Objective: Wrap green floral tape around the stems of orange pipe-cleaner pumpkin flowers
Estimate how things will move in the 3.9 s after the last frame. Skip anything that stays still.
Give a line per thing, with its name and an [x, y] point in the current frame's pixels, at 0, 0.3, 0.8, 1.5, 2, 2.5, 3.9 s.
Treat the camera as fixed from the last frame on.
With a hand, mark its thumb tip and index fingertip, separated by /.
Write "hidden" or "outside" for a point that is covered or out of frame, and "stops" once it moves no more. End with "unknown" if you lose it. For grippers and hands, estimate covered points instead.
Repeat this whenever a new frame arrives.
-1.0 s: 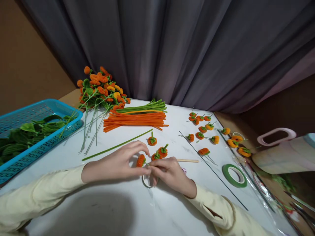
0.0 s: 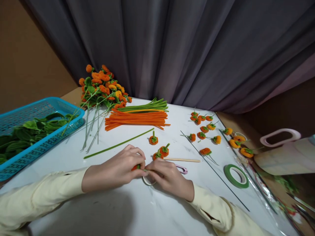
orange pipe-cleaner pumpkin flower: [136, 167] [133, 179] hidden hidden hidden [135, 182] hidden
thin roll of light green floral tape: [150, 178] [148, 179] [148, 178] [147, 178] [152, 184] [152, 186] [150, 189]
left hand: [146, 174]/[142, 174] [146, 177]/[140, 179] [140, 167]/[143, 174] [139, 170]/[142, 172] [140, 172]/[150, 175] [143, 181]/[146, 167] [145, 174]/[151, 171]
right hand: [148, 171]/[145, 175] [152, 178]/[144, 179] [149, 174]/[144, 177] [147, 175]/[144, 178] [149, 178]/[144, 180] [151, 183]/[145, 182] [152, 180]/[147, 183]

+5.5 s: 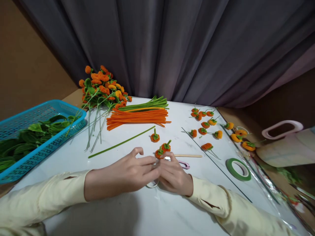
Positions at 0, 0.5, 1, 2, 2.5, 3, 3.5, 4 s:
thin roll of light green floral tape: [152, 182] [151, 181] [151, 180] [152, 180] [149, 182] [148, 182] [146, 177] [153, 180]
pink thread snips: [182, 165] [182, 165] [182, 165] [182, 165] [182, 165] [182, 165] [176, 164] [173, 164]
right hand: [157, 172]/[153, 177] [157, 172]/[152, 176] [156, 173]/[151, 173] [158, 176]/[154, 175] [155, 173]/[156, 173] [156, 176]/[154, 173] [178, 160]/[175, 155] [175, 167]/[176, 163]

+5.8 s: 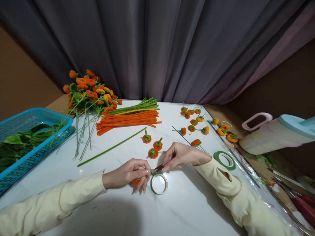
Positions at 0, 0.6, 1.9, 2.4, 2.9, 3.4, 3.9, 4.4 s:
orange pipe-cleaner pumpkin flower: [136, 181] [136, 183] [136, 184] [136, 183] [136, 186] [138, 185] [140, 187] [137, 184]
pink thread snips: [164, 165] [159, 171] [165, 172] [166, 158] outside outside outside outside
left hand: [152, 171]/[148, 178] [152, 171]/[148, 180] [153, 173]/[148, 180] [153, 172]/[148, 181] [152, 174]/[147, 182] [151, 175]/[146, 183] [155, 177]/[143, 189] [150, 173]/[140, 187]
right hand: [164, 172]/[163, 169] [161, 172]/[164, 173] [168, 173]/[168, 173] [169, 160]/[169, 161] outside outside outside outside

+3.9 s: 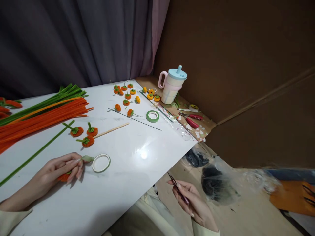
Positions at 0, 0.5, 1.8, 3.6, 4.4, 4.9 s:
pink thread snips: [178, 188] [178, 187] [177, 185] [177, 183] [177, 184] [154, 165]

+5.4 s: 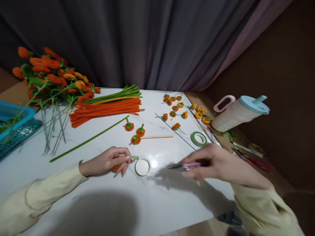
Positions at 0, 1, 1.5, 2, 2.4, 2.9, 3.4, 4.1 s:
pink thread snips: [186, 165] [139, 152] [138, 154] [138, 154] [137, 154] [137, 154] [137, 154] [149, 153]
right hand: [185, 175]/[183, 176] [139, 153]/[140, 156] [137, 154]/[140, 157] [137, 155]/[142, 156] [136, 154]/[141, 156] [138, 156]/[139, 158] [136, 155]/[138, 158] [149, 158]/[156, 161]

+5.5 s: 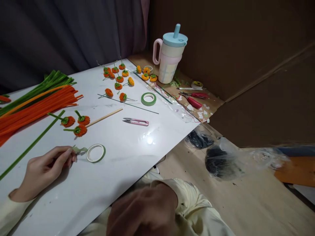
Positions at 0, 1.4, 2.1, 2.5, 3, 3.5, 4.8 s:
thin roll of light green floral tape: [96, 153] [96, 153] [97, 150] [97, 151] [93, 152] [97, 155] [101, 160]
left hand: [69, 152]/[72, 153] [71, 153]/[76, 154] [58, 151]/[66, 155] [53, 149]/[62, 152] [56, 150]/[64, 157] [59, 152]/[67, 159] [60, 150]/[66, 156]

